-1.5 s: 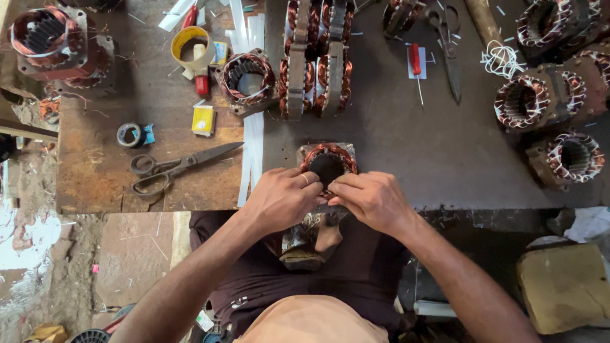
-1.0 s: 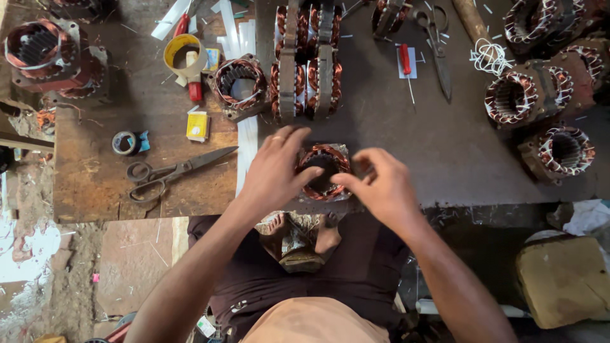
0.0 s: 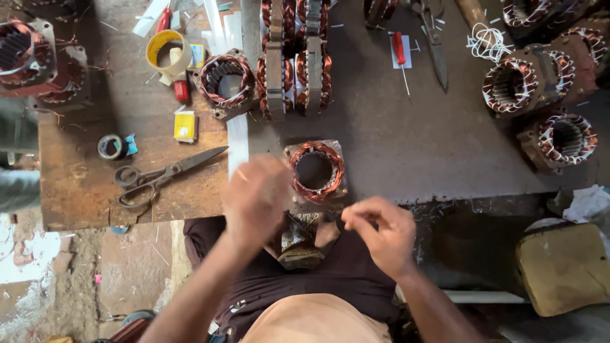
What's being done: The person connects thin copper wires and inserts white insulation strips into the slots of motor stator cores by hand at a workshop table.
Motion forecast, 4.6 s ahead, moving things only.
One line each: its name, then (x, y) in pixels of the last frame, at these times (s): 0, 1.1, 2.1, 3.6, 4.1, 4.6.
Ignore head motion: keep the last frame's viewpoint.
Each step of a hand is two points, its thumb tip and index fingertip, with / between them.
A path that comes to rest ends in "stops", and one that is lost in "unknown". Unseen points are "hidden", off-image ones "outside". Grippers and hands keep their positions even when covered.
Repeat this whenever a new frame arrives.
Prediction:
left hand: (292, 179)/(290, 176) (312, 213)/(314, 199) (311, 210)/(311, 199) (315, 212)/(312, 200) (317, 202)/(316, 189) (325, 200)/(317, 193)
right hand: (350, 215)/(353, 211) (335, 200)/(340, 196) (340, 204)/(333, 189) (352, 183)/(351, 179) (393, 156)/(390, 156) (397, 193)/(397, 190)

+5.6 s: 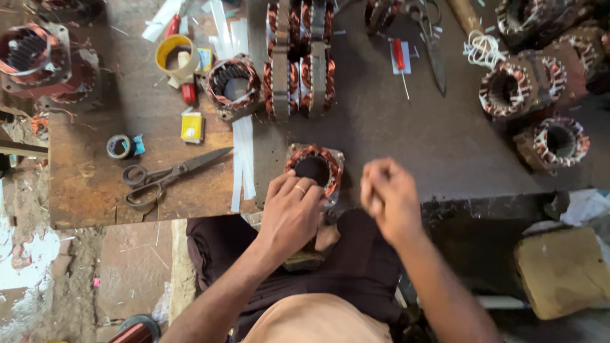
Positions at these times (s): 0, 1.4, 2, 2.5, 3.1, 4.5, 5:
left hand: (324, 201)/(321, 194) (325, 205)/(325, 184) (328, 218)/(332, 192) (317, 297)/(321, 281) (317, 153)/(319, 147) (312, 155)/(322, 135) (325, 168)/(337, 146)
right hand: (370, 169)/(363, 173) (346, 184)/(339, 186) (365, 232)/(356, 230) (334, 177)/(339, 170) (345, 175)/(338, 153) (344, 173)/(338, 154) (363, 182)/(361, 181)

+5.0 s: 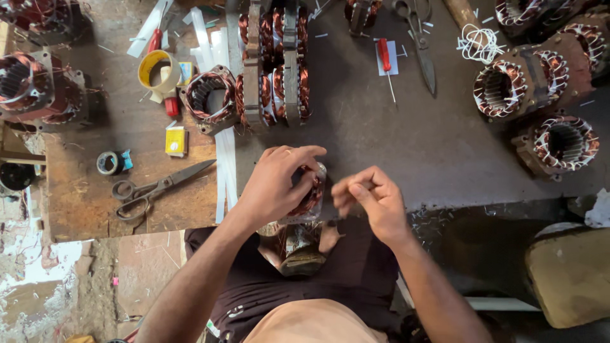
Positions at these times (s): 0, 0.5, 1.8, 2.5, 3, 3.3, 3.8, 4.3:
copper-wound motor stator: (299, 189) (299, 185) (297, 173) (300, 179) (307, 182) (301, 176) stops
left hand: (310, 176)/(321, 152) (297, 150)/(298, 136) (307, 211)/(314, 186) (331, 273)/(333, 278) (320, 172)/(335, 163) (329, 201)/(317, 184) (315, 209)/(314, 188) (309, 204)/(303, 197)
right hand: (355, 187)/(352, 186) (353, 177)/(351, 179) (335, 278)/(339, 279) (319, 184)/(327, 168) (368, 157)/(365, 158) (337, 181)/(331, 172) (337, 180)/(333, 184) (344, 246)/(338, 247)

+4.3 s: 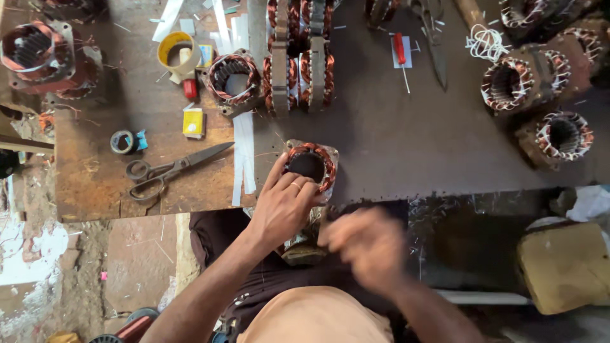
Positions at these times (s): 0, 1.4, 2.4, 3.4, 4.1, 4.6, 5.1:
copper-wound motor stator: (309, 169) (312, 172) (314, 184) (311, 183) (313, 186) (313, 181) (310, 177)
left hand: (317, 197)/(312, 190) (323, 210)/(329, 190) (334, 167)/(338, 160) (327, 181)/(339, 147) (333, 166)/(348, 138) (331, 145)/(334, 131) (323, 210)/(345, 172)
right hand: (359, 233)/(351, 235) (364, 229)/(354, 231) (341, 175)/(342, 157) (335, 172)/(335, 165) (341, 170)/(344, 164) (378, 185)/(375, 169) (357, 180)/(348, 180)

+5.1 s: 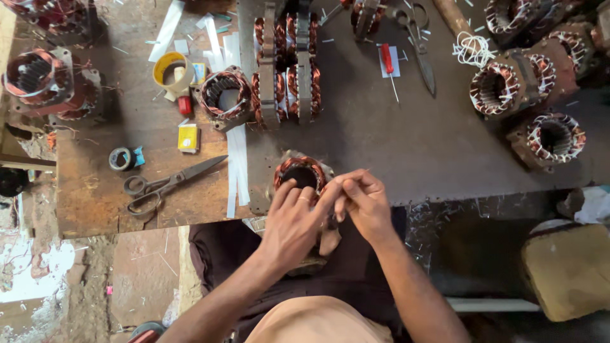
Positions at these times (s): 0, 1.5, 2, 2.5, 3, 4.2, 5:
left hand: (317, 213)/(335, 174) (340, 288)/(341, 271) (314, 203)/(314, 189) (307, 204)/(305, 195) (304, 210)/(307, 205) (327, 266)/(326, 258) (331, 177)/(331, 173)
right hand: (349, 181)/(340, 182) (332, 177)/(332, 168) (364, 177)/(362, 183) (351, 286)/(344, 277) (340, 221)/(325, 208) (357, 192)/(354, 174) (373, 184)/(369, 176)

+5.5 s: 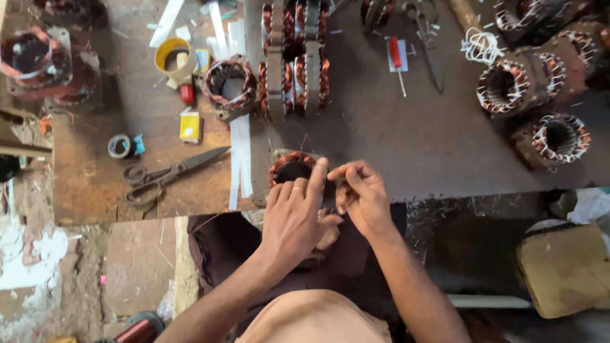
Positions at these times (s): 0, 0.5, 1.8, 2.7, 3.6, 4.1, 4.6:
left hand: (334, 220)/(320, 159) (301, 213)/(325, 180) (313, 214)/(318, 193) (323, 187)/(316, 173) (309, 208)/(315, 190) (307, 206)/(309, 194) (309, 206)/(305, 194)
right hand: (355, 170)/(345, 173) (358, 252)/(339, 249) (351, 177)/(347, 163) (373, 164)/(364, 174) (362, 201)/(355, 209) (384, 184)/(373, 195) (346, 272)/(346, 277)

